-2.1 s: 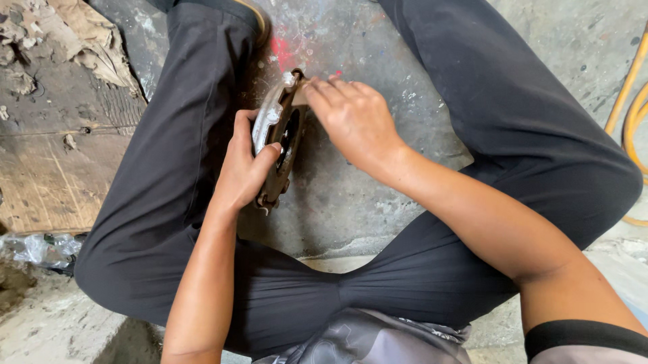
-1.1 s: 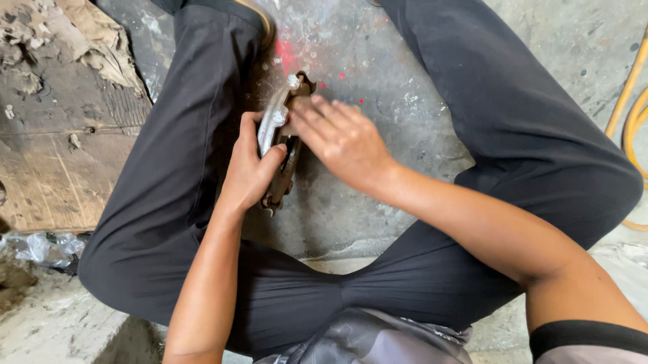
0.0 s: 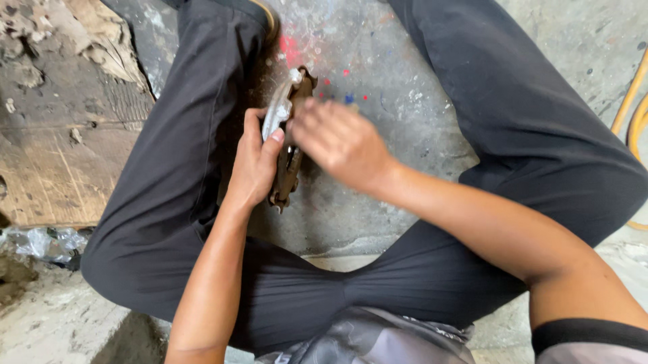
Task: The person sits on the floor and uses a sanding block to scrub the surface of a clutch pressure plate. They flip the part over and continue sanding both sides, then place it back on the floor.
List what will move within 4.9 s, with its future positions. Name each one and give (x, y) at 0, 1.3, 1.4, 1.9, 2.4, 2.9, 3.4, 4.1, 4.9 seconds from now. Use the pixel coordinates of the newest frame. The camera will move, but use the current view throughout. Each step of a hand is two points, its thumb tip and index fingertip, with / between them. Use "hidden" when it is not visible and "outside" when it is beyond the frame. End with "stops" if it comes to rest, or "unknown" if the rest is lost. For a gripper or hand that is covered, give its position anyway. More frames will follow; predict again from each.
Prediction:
brown piece of sandpaper: (302, 117) (313, 103) (312, 105) (306, 112) (309, 106) (308, 94) (306, 94) (306, 100) (306, 113)
right hand: (301, 126)/(296, 118) (316, 117)/(314, 107) (321, 122)/(314, 112) (315, 126)/(304, 115) (310, 120)/(304, 114) (316, 121)/(305, 106) (311, 120)/(299, 105) (308, 123)/(302, 113) (312, 127)/(303, 119)

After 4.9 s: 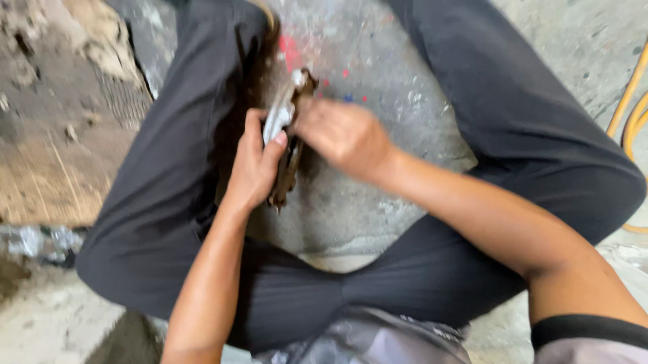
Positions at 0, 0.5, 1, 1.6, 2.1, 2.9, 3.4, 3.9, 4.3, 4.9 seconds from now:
brown piece of sandpaper: (306, 113) (308, 136) (325, 97) (319, 101) (308, 104) (311, 99) (315, 96) (335, 110) (320, 90) (312, 99)
left hand: (281, 132)/(270, 118) (275, 131)/(270, 118) (254, 123)/(261, 115) (280, 139)/(271, 120) (275, 134)/(267, 119) (277, 136)/(269, 118) (277, 135)/(269, 118) (281, 136)/(273, 118) (275, 132)/(269, 115) (280, 134)/(272, 117)
right hand: (312, 127)/(303, 119) (315, 162)/(302, 149) (351, 110)/(330, 90) (323, 122)/(314, 104) (316, 127)/(307, 109) (314, 130)/(302, 110) (311, 125)/(302, 107) (339, 94)/(333, 83) (340, 105)/(327, 87) (322, 114)/(312, 92)

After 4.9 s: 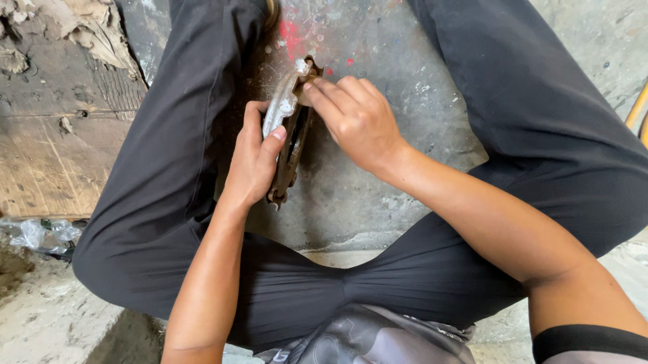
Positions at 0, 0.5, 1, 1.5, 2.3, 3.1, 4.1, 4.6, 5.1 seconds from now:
brown piece of sandpaper: (314, 91) (303, 109) (304, 114) (309, 100) (309, 108) (303, 108) (313, 93) stops
left hand: (280, 128)/(272, 109) (278, 127)/(270, 110) (278, 127)/(270, 111) (279, 130)/(270, 115) (284, 123)/(276, 111) (274, 102)/(275, 99) (285, 114)/(277, 107) stops
right hand: (324, 107)/(313, 84) (314, 119)/(305, 100) (310, 124)/(303, 111) (315, 116)/(306, 98) (322, 121)/(310, 105) (308, 128)/(297, 114) (331, 107)/(311, 91) (336, 104)/(316, 95) (341, 103)/(317, 100)

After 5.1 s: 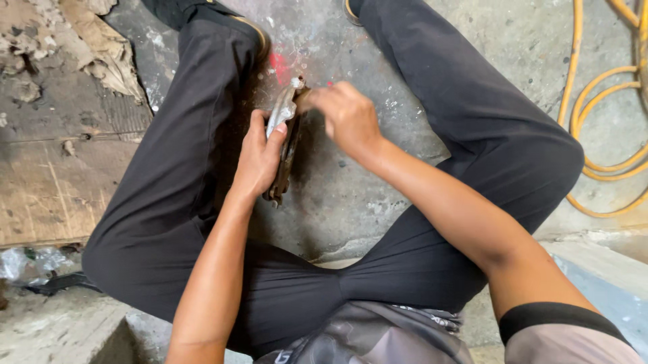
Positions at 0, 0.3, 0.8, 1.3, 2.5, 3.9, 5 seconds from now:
brown piece of sandpaper: (306, 100) (305, 99) (306, 103) (304, 101) (302, 110) (315, 128) (313, 129)
right hand: (326, 110)/(306, 106) (331, 113)/(308, 106) (323, 115)/(305, 99) (313, 121)/(298, 101) (319, 127)/(301, 113) (319, 115)/(312, 104) (305, 125)/(305, 111)

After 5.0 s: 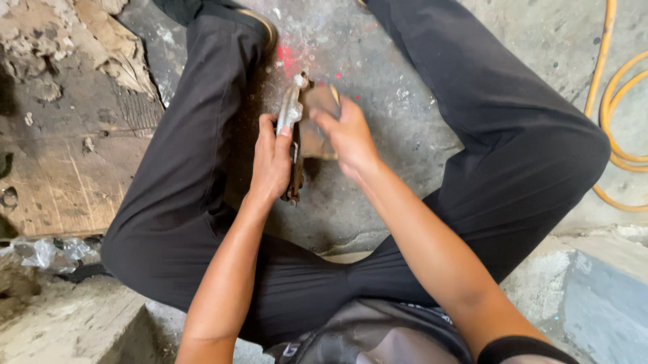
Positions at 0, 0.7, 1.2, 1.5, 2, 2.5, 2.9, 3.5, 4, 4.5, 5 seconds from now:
brown piece of sandpaper: (320, 121) (321, 130) (331, 123) (333, 122) (324, 118) (321, 119) (320, 114) (321, 115) (322, 112) (321, 107) (319, 105)
left hand: (284, 126)/(281, 119) (282, 124)/(281, 119) (288, 127)/(286, 120) (293, 128)/(290, 121) (287, 127)/(285, 121) (287, 126)/(284, 121) (286, 125)/(279, 119) (295, 120)/(287, 112) (297, 117)/(288, 112) (295, 112)/(287, 106) (294, 116)/(285, 111)
right hand: (312, 117)/(312, 103) (315, 121)/(311, 111) (325, 107)/(318, 103) (327, 95)/(321, 94) (323, 90)/(313, 89) (317, 95)/(310, 95) (315, 90)/(311, 89) (308, 96)/(300, 87) (307, 93)/(301, 87) stops

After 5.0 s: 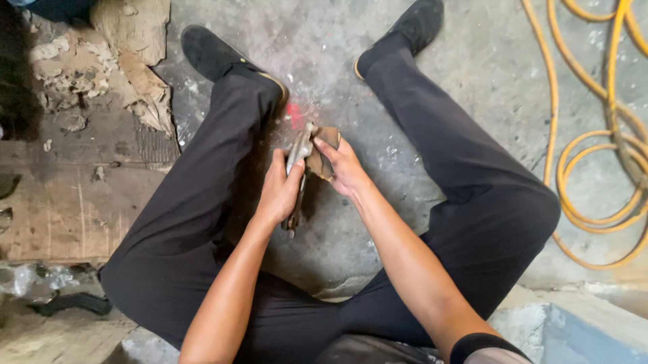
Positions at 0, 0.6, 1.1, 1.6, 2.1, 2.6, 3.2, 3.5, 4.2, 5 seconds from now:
round metal clutch pressure plate: (299, 178) (298, 181) (297, 181) (299, 182) (295, 182) (284, 178) stops
brown piece of sandpaper: (322, 153) (322, 160) (322, 156) (328, 149) (324, 170) (336, 157) (299, 149) (312, 145) (302, 141) (293, 148)
left hand: (299, 161)/(291, 156) (301, 168)/(293, 160) (298, 167)/(290, 159) (301, 172)/(292, 164) (295, 172)/(288, 164) (258, 160)/(264, 162) (262, 166)/(265, 166) (270, 165)/(270, 163) stops
right hand: (313, 140)/(308, 133) (316, 144)/(313, 136) (313, 142)/(308, 137) (321, 139)/(316, 133) (318, 160)/(314, 152) (334, 153)/(348, 140) (296, 161)/(296, 141) (308, 143)/(308, 130) (307, 141)/(306, 124) (299, 154)/(295, 132)

